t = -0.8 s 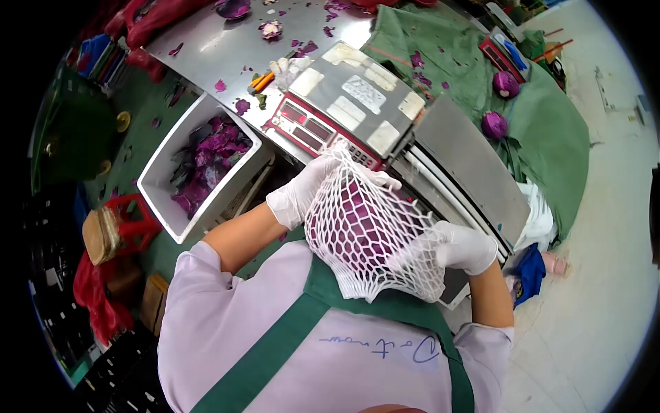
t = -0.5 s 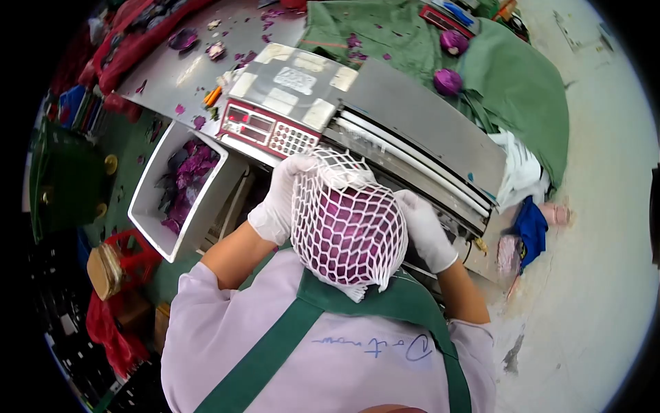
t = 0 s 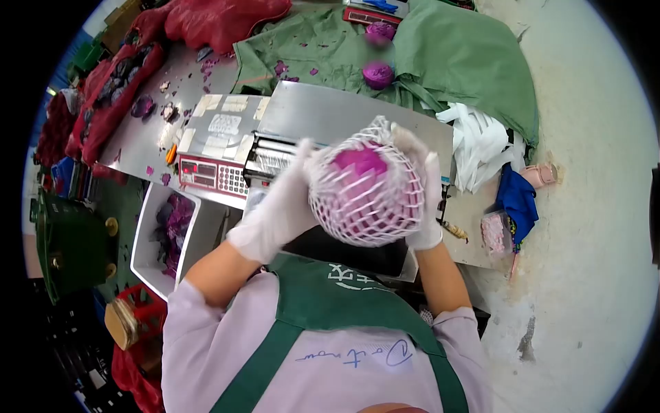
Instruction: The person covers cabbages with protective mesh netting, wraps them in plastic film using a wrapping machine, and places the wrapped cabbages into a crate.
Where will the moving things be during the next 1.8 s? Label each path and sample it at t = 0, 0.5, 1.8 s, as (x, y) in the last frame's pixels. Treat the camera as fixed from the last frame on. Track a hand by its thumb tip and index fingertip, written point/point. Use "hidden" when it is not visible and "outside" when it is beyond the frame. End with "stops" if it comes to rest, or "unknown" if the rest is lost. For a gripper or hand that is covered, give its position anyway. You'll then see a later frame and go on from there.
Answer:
purple cabbage: (365, 192) (364, 120) (354, 105)
white foam mesh net: (367, 190) (363, 126) (354, 106)
left hand: (293, 128)/(331, 130) (347, 82)/(355, 78) (263, 101)/(268, 107)
right hand: (426, 147)/(389, 136) (398, 91)/(383, 88) (447, 133)/(450, 137)

